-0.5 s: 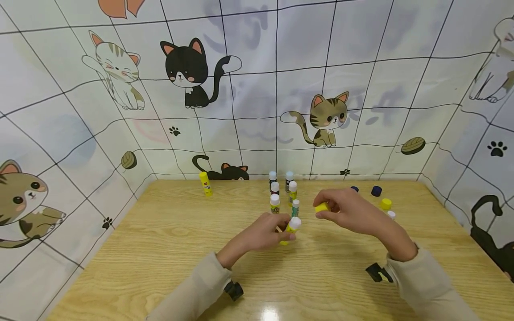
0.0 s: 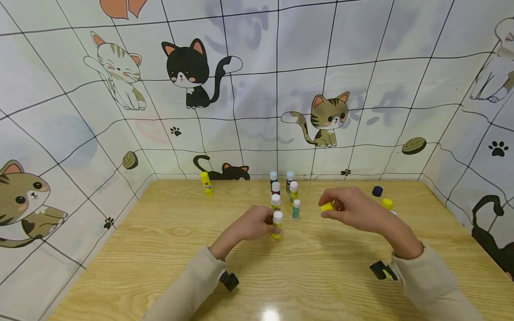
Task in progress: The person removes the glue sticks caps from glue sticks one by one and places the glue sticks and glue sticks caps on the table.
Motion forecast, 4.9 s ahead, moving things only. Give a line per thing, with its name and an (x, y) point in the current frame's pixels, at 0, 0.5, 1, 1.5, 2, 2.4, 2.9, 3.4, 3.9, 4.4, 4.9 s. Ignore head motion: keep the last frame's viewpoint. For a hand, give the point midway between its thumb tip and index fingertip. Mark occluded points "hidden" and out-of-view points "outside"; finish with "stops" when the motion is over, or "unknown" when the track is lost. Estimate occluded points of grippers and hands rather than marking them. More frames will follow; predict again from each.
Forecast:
yellow glue stick cap: (326, 208) (329, 208) (331, 209) (339, 205) (355, 207) (365, 220) (368, 228) stops
large yellow glue stick: (207, 187) (207, 187) (207, 187) (207, 187) (207, 187) (206, 187) (205, 186) (206, 185) (208, 186) (214, 189) (227, 186)
large yellow glue stick cap: (205, 177) (205, 177) (205, 177) (205, 177) (204, 177) (204, 177) (204, 177) (205, 176) (206, 176) (211, 177) (227, 174)
left hand: (282, 232) (281, 232) (279, 232) (258, 211) (223, 180) (206, 178) (207, 181) (208, 182) (211, 184) (216, 186) (231, 183)
right hand: (323, 213) (326, 211) (329, 214) (339, 209) (356, 209) (369, 220) (374, 228) (371, 218) (366, 214) (362, 212) (355, 208)

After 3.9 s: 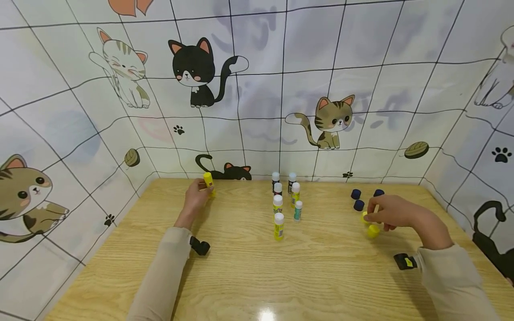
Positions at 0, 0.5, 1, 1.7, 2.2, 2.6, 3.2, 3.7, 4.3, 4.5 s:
large yellow glue stick: (210, 186) (216, 190) (229, 187) (260, 189) (284, 201) (297, 215) (299, 225) (301, 225) (301, 216) (305, 210)
large yellow glue stick cap: (208, 177) (213, 178) (230, 175) (266, 176) (294, 191) (311, 208) (312, 217) (318, 214) (336, 201) (338, 201)
left hand: (212, 184) (218, 186) (233, 184) (266, 187) (290, 204) (303, 220) (308, 229) (306, 231) (308, 219) (310, 211)
right hand: (369, 221) (365, 218) (359, 214) (342, 207) (323, 201) (313, 208) (311, 220) (318, 216) (335, 203) (336, 204)

